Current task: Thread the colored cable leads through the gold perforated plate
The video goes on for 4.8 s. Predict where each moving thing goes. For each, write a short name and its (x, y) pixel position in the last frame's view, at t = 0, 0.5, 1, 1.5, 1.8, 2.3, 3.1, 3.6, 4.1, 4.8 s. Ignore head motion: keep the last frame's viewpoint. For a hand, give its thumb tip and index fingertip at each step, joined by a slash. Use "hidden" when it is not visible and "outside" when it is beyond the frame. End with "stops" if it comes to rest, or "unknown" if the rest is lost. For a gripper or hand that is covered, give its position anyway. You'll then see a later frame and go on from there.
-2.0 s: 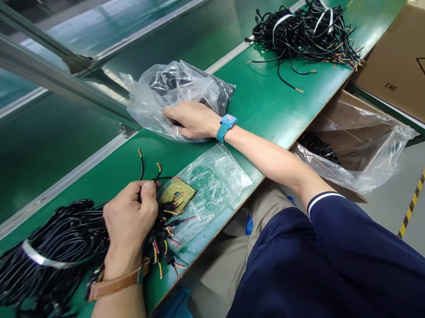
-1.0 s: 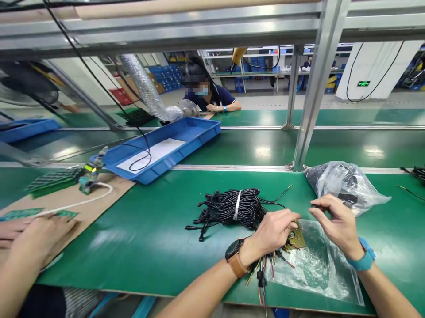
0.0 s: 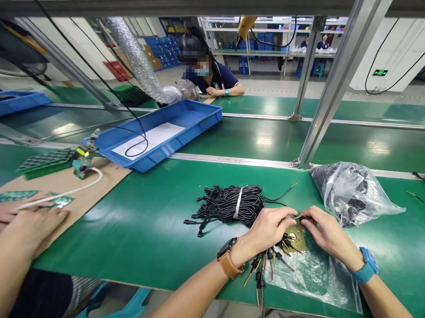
small black cable grommet: (301, 217) (302, 219) (298, 223) (301, 220) (303, 216) (303, 218) (297, 223) (301, 221) (297, 224) (309, 214)
left hand: (293, 220)/(297, 219) (287, 227)/(289, 231) (287, 224)/(284, 234) (286, 233)/(286, 233) (285, 227)/(287, 230) (287, 225)/(286, 233) (286, 224)/(285, 228) (284, 224)/(284, 231) (284, 224)/(285, 229) (290, 226)/(293, 226)
right hand: (305, 220)/(301, 221) (305, 222)/(301, 222) (304, 227)/(300, 227) (305, 224)/(302, 224) (308, 220)/(304, 218) (307, 222)/(304, 221) (302, 233)/(300, 236) (308, 224)/(304, 225) (302, 233)/(300, 236) (313, 217)/(309, 216)

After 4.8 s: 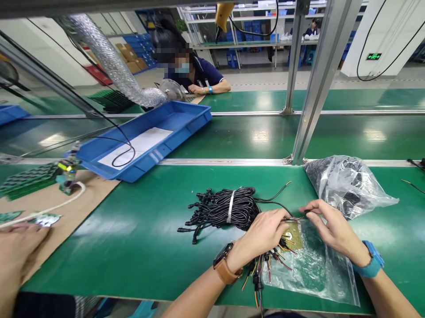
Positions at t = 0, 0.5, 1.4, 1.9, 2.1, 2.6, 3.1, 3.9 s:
small black cable grommet: (304, 212) (300, 217) (297, 220) (297, 222) (295, 222) (295, 220) (292, 219) (291, 221)
left hand: (286, 225)/(288, 225) (294, 223)/(293, 226) (293, 226)/(293, 232) (292, 227)/(291, 233) (292, 227)/(290, 232) (290, 225)/(290, 228) (290, 225)/(289, 222) (285, 220)/(287, 226)
right hand: (307, 215)/(304, 214) (302, 217)/(299, 217) (299, 220)/(297, 220) (298, 222)/(296, 221) (299, 225)/(294, 226) (296, 223)/(294, 221) (294, 222)/(291, 219) (294, 224)/(291, 223)

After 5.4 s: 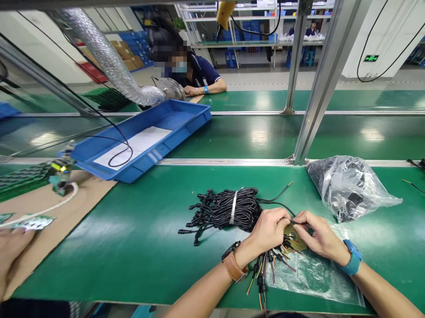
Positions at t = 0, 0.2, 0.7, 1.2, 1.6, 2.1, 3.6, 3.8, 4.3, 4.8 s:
small black cable grommet: hidden hidden hidden hidden hidden hidden hidden hidden (321, 212) (299, 221)
left hand: (286, 221)/(287, 229) (286, 221)/(287, 229) (287, 219)/(289, 225) (286, 221)/(287, 228) (286, 221)/(286, 228) (285, 224)/(282, 237) (286, 223)/(288, 227) (285, 225)/(288, 229) (283, 225)/(284, 230) (283, 224)/(283, 230)
right hand: (296, 226)/(294, 228) (295, 227)/(294, 231) (295, 224)/(293, 225) (293, 226)/(291, 228) (292, 225)/(289, 226) (347, 197)/(347, 206) (345, 191)/(347, 193) (353, 191)/(352, 190) (320, 216)/(318, 213) (302, 226)/(300, 232)

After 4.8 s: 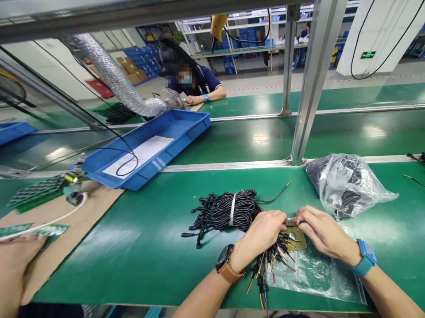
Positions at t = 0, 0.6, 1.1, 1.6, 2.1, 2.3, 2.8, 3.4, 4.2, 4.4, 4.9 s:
small black cable grommet: (297, 220) (296, 219) (293, 222) (306, 210) (300, 215) (299, 217) (299, 217) (295, 218) stops
left hand: (283, 224)/(282, 230) (283, 222)/(282, 231) (283, 223)/(283, 228) (289, 225)/(291, 224) (293, 224)/(295, 227) (293, 222)/(294, 229) (293, 222)/(295, 227) (292, 222)/(295, 226) (293, 221)/(294, 224) (292, 220)/(294, 223) (289, 222)/(293, 215)
right hand: (300, 225)/(298, 231) (298, 225)/(297, 231) (296, 225)/(299, 233) (305, 210)/(304, 216) (302, 216)/(296, 214) (301, 219)/(296, 216) (300, 219)/(296, 216) (299, 220)/(293, 221) (296, 220)/(292, 221) stops

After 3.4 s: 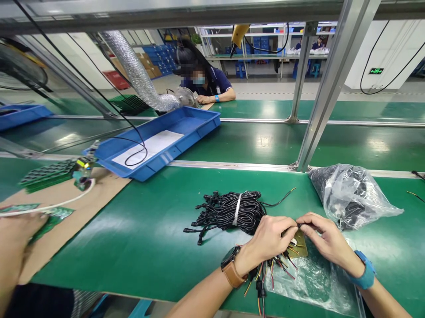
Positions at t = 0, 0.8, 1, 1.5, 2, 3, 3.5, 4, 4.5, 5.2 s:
left hand: (295, 228)/(298, 232) (296, 227)/(297, 230) (295, 226)/(297, 229) (292, 228)/(296, 221) (287, 224)/(288, 230) (286, 223)/(287, 230) (287, 223)/(289, 230) (285, 224)/(287, 232) (287, 223)/(288, 230) (287, 219)/(286, 230)
right hand: (302, 226)/(296, 227) (300, 226)/(295, 227) (299, 225)/(295, 225) (298, 225)/(294, 224) (297, 227)/(295, 229) (297, 229)/(295, 231) (294, 227)/(291, 230) (293, 229)/(292, 232) (294, 229)/(292, 229) (356, 208)/(360, 228)

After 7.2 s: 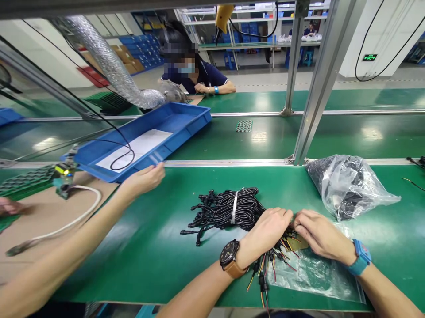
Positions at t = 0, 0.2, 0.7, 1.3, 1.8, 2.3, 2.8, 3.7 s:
small black cable grommet: (294, 219) (298, 218) (297, 220) (301, 216) (303, 215) (302, 217) (299, 217) (291, 219)
left hand: (285, 220)/(286, 226) (284, 221)/(284, 228) (281, 221)/(282, 230) (287, 221)/(288, 224) (296, 221)/(299, 224) (294, 223)/(296, 226) (292, 224)/(295, 218) (286, 219)/(287, 229)
right hand: (298, 227)/(298, 233) (304, 222)/(300, 227) (302, 224)/(299, 230) (307, 216)/(303, 222) (306, 216)/(302, 213) (305, 218)/(301, 216) (301, 221)/(300, 218) (293, 222)/(294, 228)

